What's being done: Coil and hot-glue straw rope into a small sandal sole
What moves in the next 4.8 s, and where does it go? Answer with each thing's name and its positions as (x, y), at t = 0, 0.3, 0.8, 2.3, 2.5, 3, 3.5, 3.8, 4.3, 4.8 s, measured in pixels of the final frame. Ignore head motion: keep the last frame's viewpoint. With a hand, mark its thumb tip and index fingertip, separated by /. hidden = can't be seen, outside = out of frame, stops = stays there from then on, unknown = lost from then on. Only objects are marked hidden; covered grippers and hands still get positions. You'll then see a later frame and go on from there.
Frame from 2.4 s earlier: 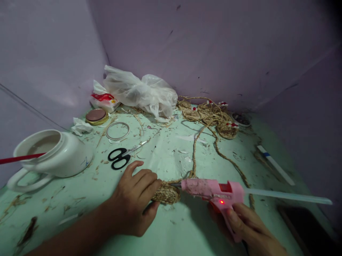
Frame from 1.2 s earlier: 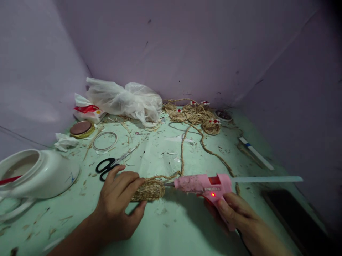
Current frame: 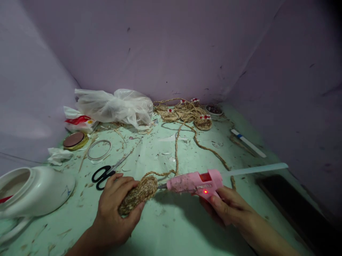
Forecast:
pink hot glue gun: (202, 185) (201, 186) (202, 183) (199, 186) (198, 187) (219, 159) (209, 155) stops
coiled straw sandal sole: (138, 195) (138, 194) (139, 194) (138, 192) (139, 192) (136, 191) (142, 203) (140, 205) stops
braided straw rope strand: (175, 172) (175, 172) (175, 172) (175, 172) (175, 172) (175, 172) (175, 172) (161, 184) (159, 190) (161, 190)
left hand: (138, 196)/(138, 185) (138, 195)/(138, 184) (138, 196)/(139, 184) (140, 193)/(138, 184) (140, 193)/(138, 184) (137, 194)/(135, 183) (138, 210)/(140, 196) (133, 214)/(138, 199) (135, 216)/(137, 201) (136, 218)/(138, 202)
right hand: (207, 195)/(207, 212) (206, 196)/(200, 211) (207, 193)/(196, 205) (205, 197)/(203, 214) (202, 197)/(201, 213) (217, 170)/(213, 175) (212, 166)/(215, 162) (164, 182)/(152, 177) (157, 186)/(150, 191) (161, 188)/(154, 190)

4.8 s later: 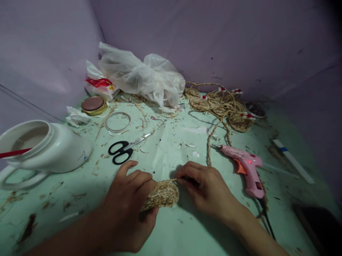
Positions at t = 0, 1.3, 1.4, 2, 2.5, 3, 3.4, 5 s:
coiled straw sandal sole: (160, 196) (159, 188) (160, 188) (159, 188) (162, 186) (161, 186) (161, 187) (166, 187)
braided straw rope strand: (177, 181) (179, 187) (179, 187) (177, 184) (176, 186) (175, 186) (176, 187) hidden
left hand: (153, 204)/(159, 191) (154, 193)/(158, 181) (155, 192)/(158, 181) (154, 191)/(157, 182) (156, 190)/(158, 183) (156, 189)/(156, 185) (157, 189)/(156, 186) (165, 191)/(159, 193)
right hand: (182, 181)/(174, 181) (182, 192)/(178, 193) (183, 192)/(180, 194) (183, 191)/(179, 191) (183, 194)/(175, 194) (186, 197)/(180, 200) (184, 204)/(176, 202) unknown

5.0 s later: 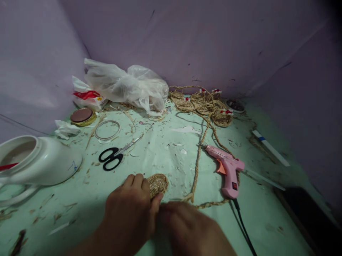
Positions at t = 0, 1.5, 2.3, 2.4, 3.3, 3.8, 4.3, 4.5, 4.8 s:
coiled straw sandal sole: (155, 187) (150, 192) (162, 208) (162, 207) (160, 204) (161, 207) (163, 210) (166, 212) (166, 211)
braided straw rope strand: hidden (163, 206) (216, 208) (217, 208) (216, 206) (217, 207) (218, 211) (224, 213) (207, 176)
left hand: (154, 190)/(149, 193) (135, 194)/(138, 195) (151, 201)/(159, 195) (151, 201)/(159, 195) (145, 184)/(159, 184) (150, 179)/(155, 180) (152, 196)/(165, 186) (153, 202)/(165, 191) (153, 201)/(165, 189)

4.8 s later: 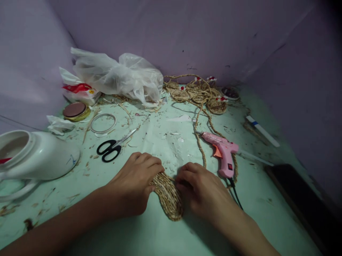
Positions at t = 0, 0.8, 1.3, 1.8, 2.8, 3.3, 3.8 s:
pink hot glue gun: (224, 147) (225, 148) (228, 143) (299, 124) hidden hidden (206, 177)
left hand: (154, 186)/(164, 175) (150, 172)/(151, 164) (148, 170)/(149, 163) (149, 180)/(149, 176) (149, 180)/(150, 174) stops
right hand: (183, 184)/(177, 187) (228, 160)/(234, 174) (228, 155)/(229, 158) (280, 137)/(277, 134) unknown

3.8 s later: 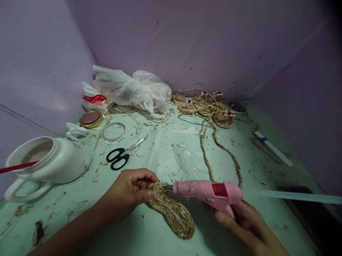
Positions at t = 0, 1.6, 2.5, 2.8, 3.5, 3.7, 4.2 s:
pink hot glue gun: (214, 193) (228, 199) (223, 199) (226, 201) (223, 201) (223, 200) (231, 206)
right hand: (213, 210)/(206, 203) (229, 213)/(228, 220) (225, 213)/(219, 215) (229, 217)/(224, 218) (223, 216)/(227, 223) (227, 217)/(228, 223) (236, 222)/(227, 214)

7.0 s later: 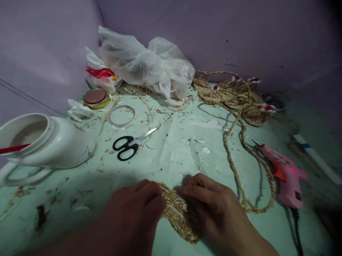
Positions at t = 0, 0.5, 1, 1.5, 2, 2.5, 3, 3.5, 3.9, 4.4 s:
coiled straw sandal sole: (177, 212) (176, 210) (179, 212) (179, 213) (178, 213) (174, 204) (174, 205) (174, 205) (166, 202) (164, 203)
braided straw rope strand: (243, 201) (245, 201) (247, 202) (249, 203) (251, 202) (243, 205) stops
right hand: (193, 200)/(172, 194) (195, 206)/(170, 198) (197, 203)/(187, 209) (202, 211)/(194, 219) (189, 225)/(192, 221) (188, 223)/(183, 203) (190, 223)/(183, 206) (188, 222)/(181, 187) (177, 215)/(169, 194) (177, 213)/(169, 205)

